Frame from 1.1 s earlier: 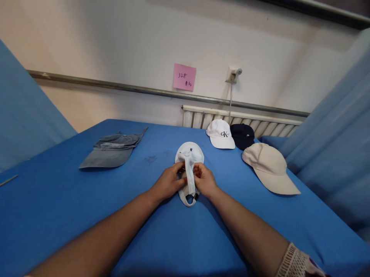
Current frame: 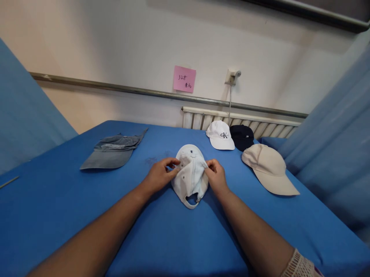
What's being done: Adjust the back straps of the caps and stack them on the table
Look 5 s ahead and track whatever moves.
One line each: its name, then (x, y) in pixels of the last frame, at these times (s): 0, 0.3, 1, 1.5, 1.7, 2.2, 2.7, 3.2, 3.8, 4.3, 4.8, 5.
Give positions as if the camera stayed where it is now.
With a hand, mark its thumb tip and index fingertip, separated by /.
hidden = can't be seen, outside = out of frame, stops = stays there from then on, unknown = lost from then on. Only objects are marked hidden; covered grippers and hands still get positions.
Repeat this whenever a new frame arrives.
pale blue cap with polo logo: (190, 174) (189, 179) (185, 178) (186, 181) (186, 181) (179, 180) (175, 186) (183, 179) (188, 185) (189, 186) (190, 190) (187, 186)
left hand: (180, 169)/(180, 164) (187, 180)/(189, 176) (168, 164)/(169, 164) (181, 170)/(182, 159) (179, 167)/(180, 162) (173, 159)/(175, 154) (161, 154)/(160, 156) (168, 163)/(163, 168) (170, 161)/(168, 153) (175, 163)/(177, 158) (173, 174)/(174, 175) (166, 156)/(166, 158)
right hand: (204, 168)/(206, 169) (193, 175)/(196, 173) (200, 172)/(202, 170) (194, 178)/(194, 177) (195, 174)/(194, 175) (201, 166)/(198, 165) (194, 176)/(192, 173) (200, 169)/(204, 174) (200, 177)/(202, 179) stops

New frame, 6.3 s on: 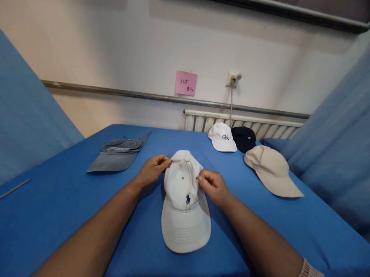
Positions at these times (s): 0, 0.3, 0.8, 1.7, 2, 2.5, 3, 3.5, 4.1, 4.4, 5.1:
left hand: (174, 161)/(167, 167) (175, 160)/(169, 167) (172, 158)/(169, 161) (185, 166)/(185, 162) (181, 159)/(180, 157) (190, 160)/(186, 158) (178, 158)/(176, 155) (188, 171)/(189, 165) (179, 158)/(178, 157) (176, 158)/(177, 156) (178, 164)/(175, 161)
right hand: (199, 178)/(206, 187) (203, 174)/(201, 166) (206, 167)/(202, 165) (195, 163)/(189, 167) (199, 163)/(194, 163) (194, 170)/(193, 171) (209, 162)/(206, 162) (197, 171)/(196, 170) (209, 161)/(203, 159) (207, 160)/(209, 167) (198, 170)/(201, 175)

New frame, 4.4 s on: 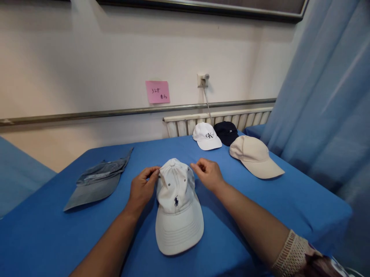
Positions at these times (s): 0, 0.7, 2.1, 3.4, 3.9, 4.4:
pale blue cap with polo logo: (178, 205) (178, 206) (179, 206) (171, 200) (176, 204) (180, 203)
left hand: (160, 172)/(162, 169) (162, 178)/(159, 175) (181, 186)/(173, 179) (158, 176)/(154, 177) (165, 180)/(163, 181) (162, 181)/(163, 172)
right hand: (191, 166)/(195, 172) (184, 178)/(189, 182) (185, 178)/(189, 182) (197, 171)/(196, 171) (191, 177)/(187, 177) (195, 177)/(194, 175)

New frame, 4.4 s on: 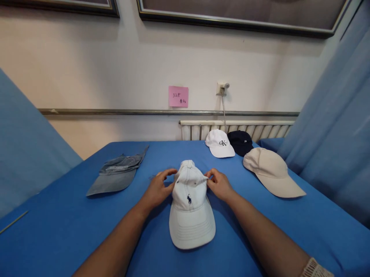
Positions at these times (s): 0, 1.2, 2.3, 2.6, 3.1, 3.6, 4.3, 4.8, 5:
pale blue cap with polo logo: (191, 205) (193, 220) (190, 215) (189, 213) (197, 209) (198, 208) (201, 204) stops
left hand: (177, 180)/(178, 172) (195, 180)/(194, 180) (183, 177)/(181, 177) (180, 176)/(179, 177) (179, 177)/(177, 178) (180, 187)/(175, 192) (184, 182)/(178, 184) (181, 177)/(178, 182) (191, 184)/(188, 175)
right hand: (208, 181)/(207, 179) (193, 188)/(191, 187) (200, 197)/(196, 192) (204, 184)/(202, 185) (210, 170)/(208, 170) (213, 184)/(206, 179) (214, 179)/(215, 178) stops

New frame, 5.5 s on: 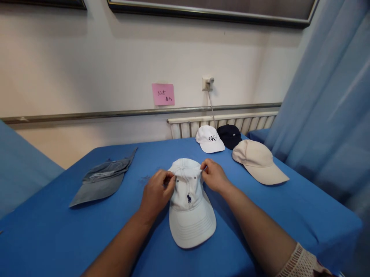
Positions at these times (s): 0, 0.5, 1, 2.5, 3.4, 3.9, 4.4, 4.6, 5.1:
left hand: (173, 178)/(172, 181) (173, 174)/(171, 166) (180, 178)/(175, 164) (167, 173)/(167, 177) (176, 181)/(175, 179) (180, 178)/(178, 170) (183, 178)/(175, 168) (182, 176)/(178, 172) (177, 175)/(175, 169)
right hand: (206, 172)/(202, 168) (199, 168)/(198, 163) (194, 171)/(193, 169) (202, 167)/(199, 167) (197, 169)/(195, 169) (200, 168)/(197, 166) (196, 175)/(191, 168) (194, 174)/(191, 171) (195, 176)/(187, 170)

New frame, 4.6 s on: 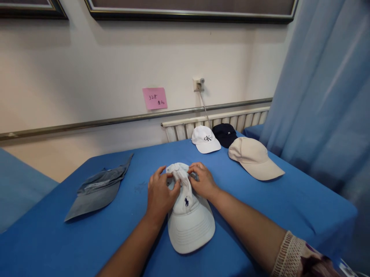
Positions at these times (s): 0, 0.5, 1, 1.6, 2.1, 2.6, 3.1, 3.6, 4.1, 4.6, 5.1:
left hand: (178, 180)/(173, 177) (173, 179)/(171, 174) (179, 175)/(176, 167) (176, 173)/(172, 169) (174, 172)/(170, 168) (168, 182)/(165, 176) (160, 182)/(160, 176) (162, 189)/(163, 177) (163, 187)/(163, 179) (160, 181)/(157, 178) (159, 182)/(158, 179)
right hand: (190, 177)/(187, 175) (191, 179)/(183, 173) (187, 178)/(180, 173) (185, 183)/(179, 176) (190, 175)/(188, 175) (196, 177)/(191, 172) (197, 174)/(193, 173) (196, 175)/(192, 173) (196, 169)/(197, 173) (188, 179)/(193, 185) (205, 192)/(206, 207)

